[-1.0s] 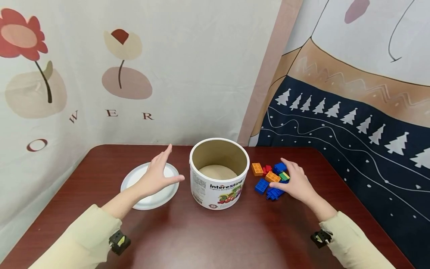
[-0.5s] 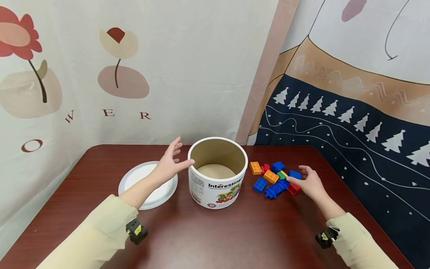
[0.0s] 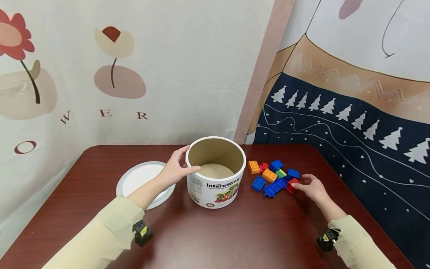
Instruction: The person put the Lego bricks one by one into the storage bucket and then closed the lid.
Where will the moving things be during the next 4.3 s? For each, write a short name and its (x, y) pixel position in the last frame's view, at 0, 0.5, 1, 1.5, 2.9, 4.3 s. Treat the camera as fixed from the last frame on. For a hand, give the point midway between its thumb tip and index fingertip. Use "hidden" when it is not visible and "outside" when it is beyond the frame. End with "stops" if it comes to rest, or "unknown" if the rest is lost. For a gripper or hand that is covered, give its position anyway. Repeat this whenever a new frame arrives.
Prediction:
red square Lego brick: (292, 186) (294, 185) (295, 184) (293, 177) (267, 150) (223, 158)
right hand: (293, 180) (292, 185) (293, 182) (289, 174) (264, 145) (226, 148)

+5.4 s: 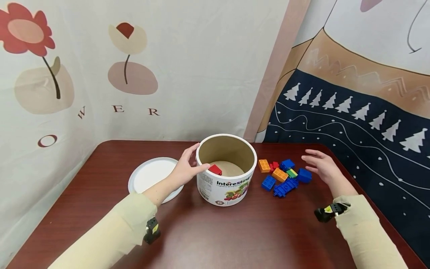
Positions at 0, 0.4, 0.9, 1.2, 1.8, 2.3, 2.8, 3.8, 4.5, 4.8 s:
blue square Lego brick: (304, 176) (304, 176) (304, 176) (304, 176) (306, 174) (305, 169) (298, 161) (268, 147) (241, 150) (233, 156)
right hand: (296, 152) (302, 162) (299, 173) (300, 174) (302, 172) (299, 166) (293, 158) (265, 144) (238, 146) (235, 147)

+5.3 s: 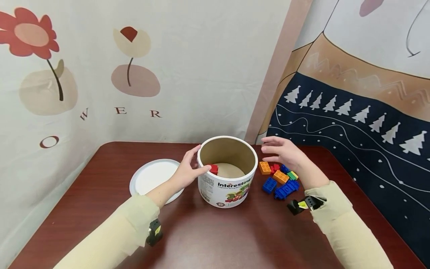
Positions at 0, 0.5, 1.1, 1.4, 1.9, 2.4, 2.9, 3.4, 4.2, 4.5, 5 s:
long blue Lego car base: (286, 190) (286, 190) (286, 190) (286, 190) (285, 188) (287, 187) (290, 185) (291, 177) (283, 160) (277, 156) (258, 149)
right hand: (256, 144) (283, 163) (292, 175) (293, 180) (289, 184) (291, 184) (291, 180) (290, 171) (283, 152) (277, 147) (258, 140)

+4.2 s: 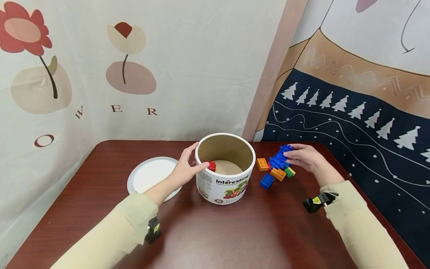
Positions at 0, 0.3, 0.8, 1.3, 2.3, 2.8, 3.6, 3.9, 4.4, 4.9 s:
long blue Lego car base: (281, 157) (275, 153) (256, 146) (243, 147) (222, 167) stops
blue rectangular Lego brick: (267, 181) (267, 181) (267, 181) (267, 181) (267, 181) (267, 181) (265, 182) (265, 182) (266, 181) (271, 172)
right hand: (281, 149) (275, 144) (256, 137) (243, 138) (262, 150) (267, 171) (260, 177) (258, 181) (260, 178) (265, 169)

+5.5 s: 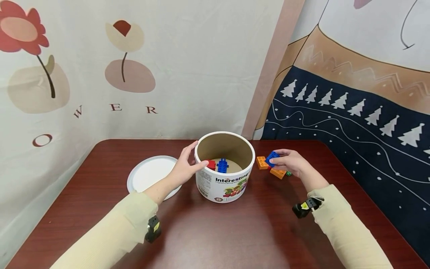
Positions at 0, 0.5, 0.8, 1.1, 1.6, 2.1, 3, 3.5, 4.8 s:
blue rectangular Lego brick: (272, 159) (271, 148) (266, 142) (259, 139) (243, 142) (235, 165) stops
right hand: (266, 156) (266, 144) (261, 138) (252, 136) (238, 139) (240, 137) (276, 153) (280, 162) (272, 170)

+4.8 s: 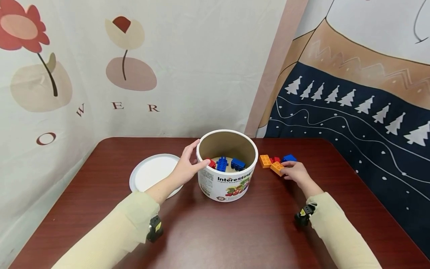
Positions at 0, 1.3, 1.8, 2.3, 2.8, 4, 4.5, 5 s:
orange rectangular Lego brick: (277, 169) (277, 154) (275, 147) (263, 141) (245, 143) hidden hidden hidden
right hand: (276, 169) (275, 153) (274, 145) (260, 139) (242, 141) (261, 139) (275, 146) (289, 151)

